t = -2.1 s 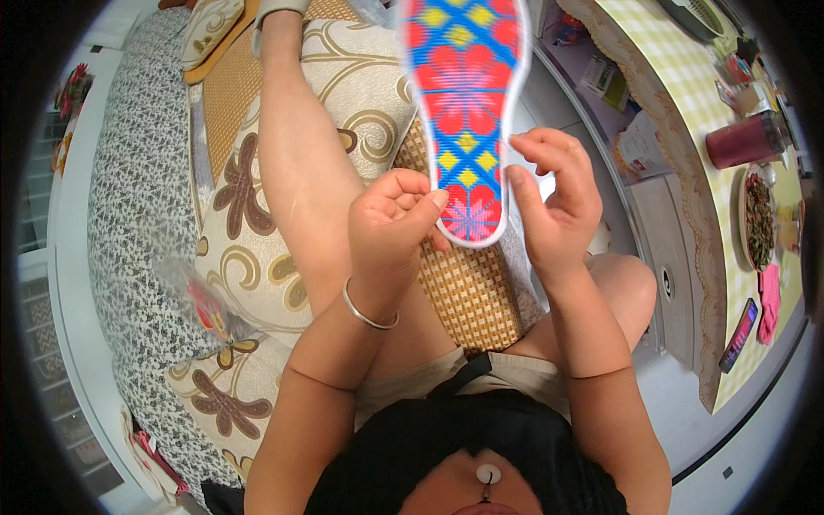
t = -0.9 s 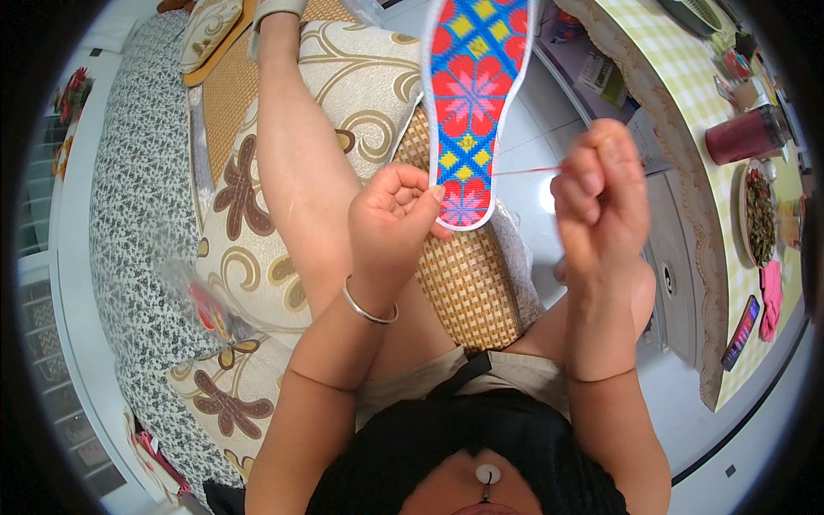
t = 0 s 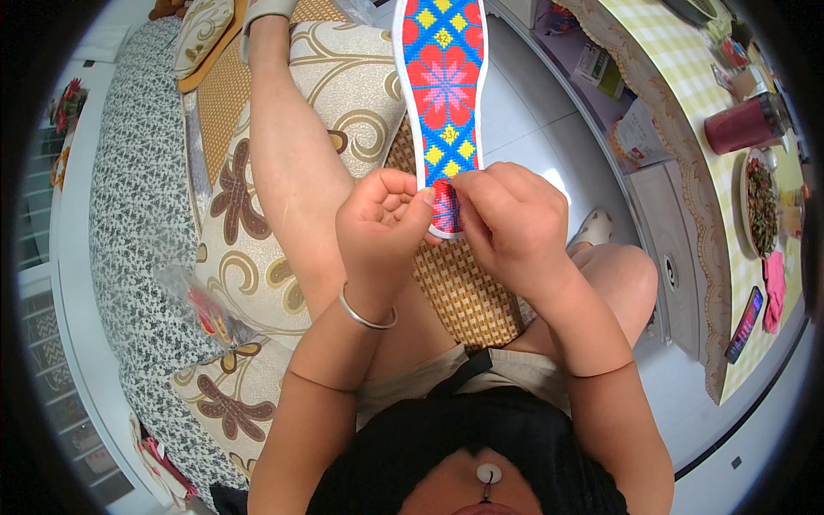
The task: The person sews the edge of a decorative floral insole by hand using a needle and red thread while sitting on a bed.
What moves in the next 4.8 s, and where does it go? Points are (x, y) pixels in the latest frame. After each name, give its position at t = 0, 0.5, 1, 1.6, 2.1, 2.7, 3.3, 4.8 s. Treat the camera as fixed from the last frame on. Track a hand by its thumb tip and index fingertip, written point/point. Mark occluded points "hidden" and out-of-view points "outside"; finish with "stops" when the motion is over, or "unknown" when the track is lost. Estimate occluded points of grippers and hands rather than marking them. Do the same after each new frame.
floral embroidered insole: (443, 86) (461, 85) (433, 112) (523, 144) (511, 137) (458, 99) (367, 104) (440, 91)
sewing needle with red thread: (449, 182) (461, 187) hidden hidden hidden (510, 132) (445, 190) (437, 189)
left hand: (428, 191)/(424, 188) (436, 195)/(431, 187) (433, 185)/(432, 174) (443, 196)/(435, 187) (442, 197)/(435, 188) (432, 184)/(428, 176) (398, 168)/(441, 177) (434, 198)/(423, 186)
right hand: (466, 202)/(472, 194) (470, 198)/(486, 203) (473, 172)/(465, 173) (475, 173)/(457, 162) (478, 179)/(457, 162) (539, 131)/(526, 128) (466, 195)/(464, 179) (464, 192)/(465, 170)

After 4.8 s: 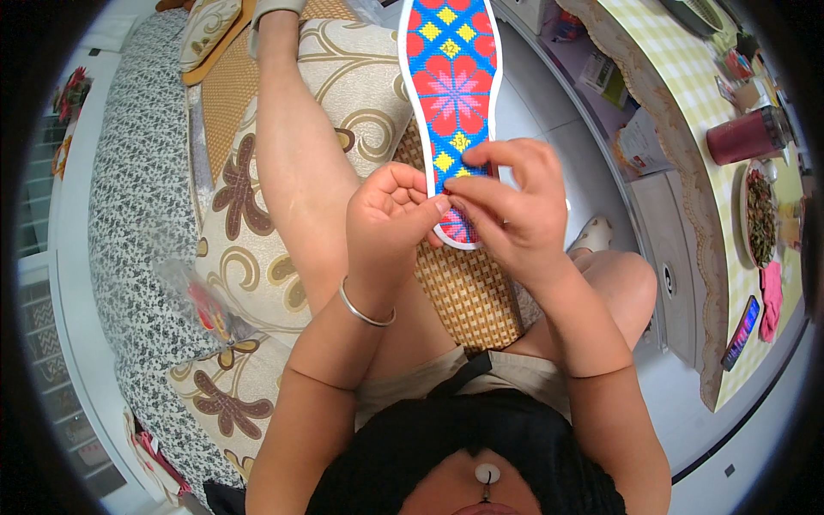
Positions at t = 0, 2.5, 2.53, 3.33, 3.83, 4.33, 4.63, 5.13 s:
floral embroidered insole: (452, 94) (456, 94) (440, 87) (431, 99) (423, 111) (383, 99) (380, 97) (372, 99)
sewing needle with red thread: (447, 191) (456, 195) (457, 194) (481, 180) (497, 172) (517, 174) (452, 202) (447, 206)
left hand: (442, 199)/(431, 187) (440, 199)/(431, 181) (432, 193)/(422, 174) (442, 193)/(442, 168) (450, 196)/(464, 169) (412, 177)/(456, 175) (405, 169)/(454, 176) (403, 170)/(454, 178)
right hand: (473, 194)/(475, 173) (477, 197)/(485, 194) (487, 191)/(496, 185) (483, 173)/(474, 176) (521, 157)/(499, 166) (538, 178)/(534, 166) (472, 208)/(471, 203) (472, 210)/(469, 206)

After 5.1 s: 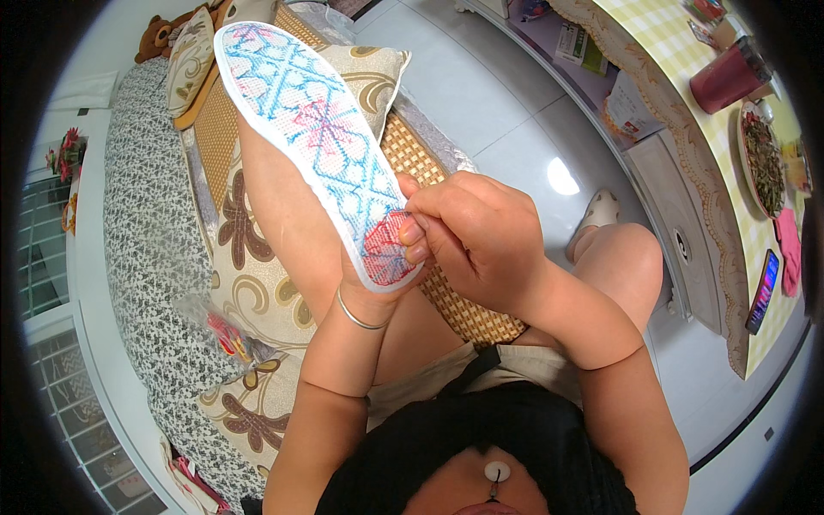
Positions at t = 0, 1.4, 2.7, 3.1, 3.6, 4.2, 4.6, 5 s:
floral embroidered insole: (321, 125) (399, 102) hidden (398, 102) (409, 107) (378, 96) (397, 108) (404, 108)
sewing needle with red thread: (402, 211) (449, 164) (417, 194) (418, 195) (421, 201) hidden hidden hidden
left hand: (364, 184)/(411, 182) (404, 203)/(398, 193) unknown
right hand: (429, 211)/(422, 208) (455, 173)/(452, 161) (436, 201)/(437, 197) (438, 201)/(439, 197) (441, 213)/(448, 212) (478, 153)/(480, 148) (440, 175)/(418, 178) (456, 156)/(442, 162)

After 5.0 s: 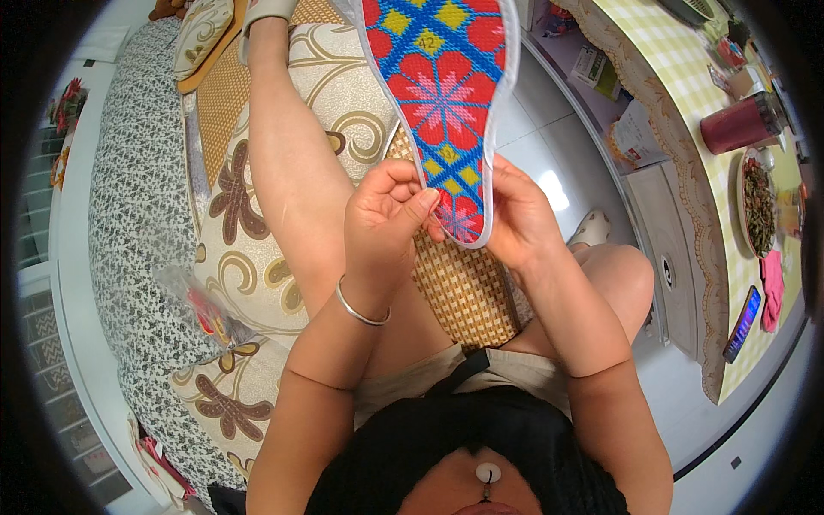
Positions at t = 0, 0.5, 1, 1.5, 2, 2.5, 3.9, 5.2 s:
floral embroidered insole: (440, 100) (429, 94) (396, 98) (389, 99) (383, 100) (382, 102) (400, 102) (420, 103)
sewing needle with red thread: hidden (521, 135) (436, 203) (432, 202) (442, 198) (429, 207) (435, 205) (438, 209)
left hand: (433, 193)/(430, 178) (428, 188)/(429, 174) (406, 186)/(457, 162) (401, 193)/(457, 168) (396, 177)/(456, 167) (398, 183)/(452, 175) (410, 190)/(449, 173) (436, 212)/(444, 184)
right hand: (482, 157)/(467, 160) (536, 128)/(530, 115) (459, 208)/(459, 201) (456, 210)/(454, 204) (460, 209)/(461, 202) (456, 215)/(449, 211) (460, 209)/(457, 203) (452, 221)/(459, 218)

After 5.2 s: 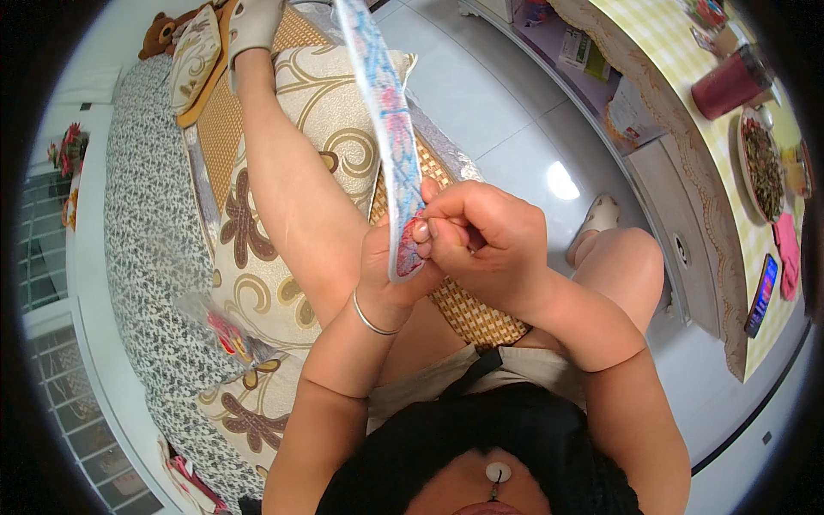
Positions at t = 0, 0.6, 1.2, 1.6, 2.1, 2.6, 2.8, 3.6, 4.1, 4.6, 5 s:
floral embroidered insole: (393, 116) (362, 121) (404, 106) (395, 111) (386, 112) (386, 111) (386, 113) (412, 118) (353, 115) (405, 139) (440, 159)
sewing needle with red thread: (418, 216) (410, 216) (416, 206) (419, 200) (423, 194) (498, 172) (476, 177) (429, 203) hidden hidden hidden
left hand: (423, 219)/(428, 190) (388, 199)/(414, 190) (399, 201)/(397, 183) (408, 211)/(400, 184) (411, 204)/(400, 189) (414, 204)/(401, 191) (411, 205)/(399, 192) (417, 215)/(405, 208) (393, 202)/(382, 181) (408, 208)/(404, 188) (422, 217)/(418, 193)
right hand: (434, 226)/(439, 223) (429, 221)/(430, 223) (433, 188)/(419, 184) (436, 187)/(418, 172) (447, 191)/(442, 183) (530, 136)/(519, 135) (487, 177)/(484, 160) (446, 218)/(446, 208) (455, 185)/(461, 175) (447, 186)/(436, 188) (456, 181)/(448, 178)

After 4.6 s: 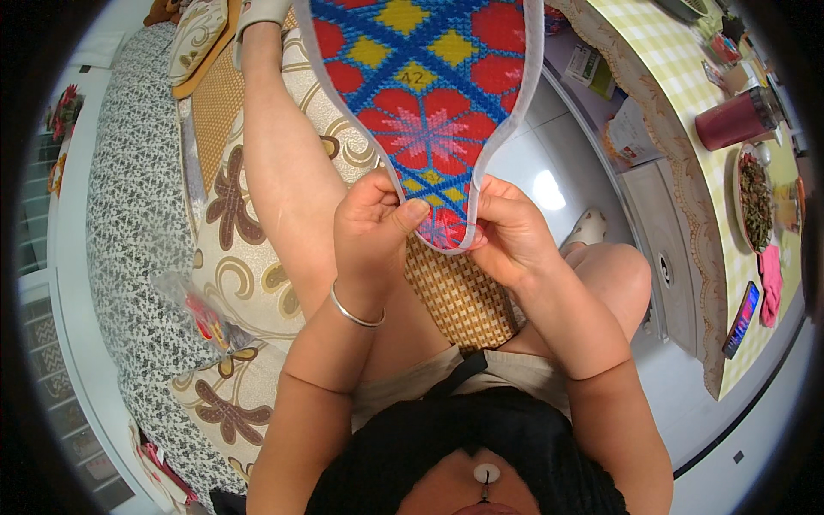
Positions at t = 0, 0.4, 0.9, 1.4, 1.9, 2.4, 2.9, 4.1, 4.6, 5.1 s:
floral embroidered insole: (424, 131) (457, 156) (401, 119) (391, 101) (391, 102) (390, 101) (395, 103) (401, 114) (403, 116) (382, 110)
sewing needle with red thread: hidden hidden (486, 160) (421, 204) (418, 206) (420, 206) (421, 205) (440, 211) (483, 157) (444, 190)
left hand: (419, 203)/(416, 182) (432, 213)/(430, 188) (408, 186)/(417, 185) (402, 200)/(416, 181) (407, 202)/(415, 183) (402, 194)/(414, 187) (409, 199)/(418, 185) (432, 211)/(430, 182) (432, 212)/(429, 182) (421, 206)/(414, 179)
right hand: (460, 184)/(447, 186) (467, 181)/(459, 177) (516, 161)/(507, 154) (445, 209)/(443, 201) (442, 211)/(439, 204) (444, 210)/(441, 204) (445, 213)/(442, 207) (455, 210)/(455, 193) (505, 156)/(490, 158) (463, 200)/(464, 193)

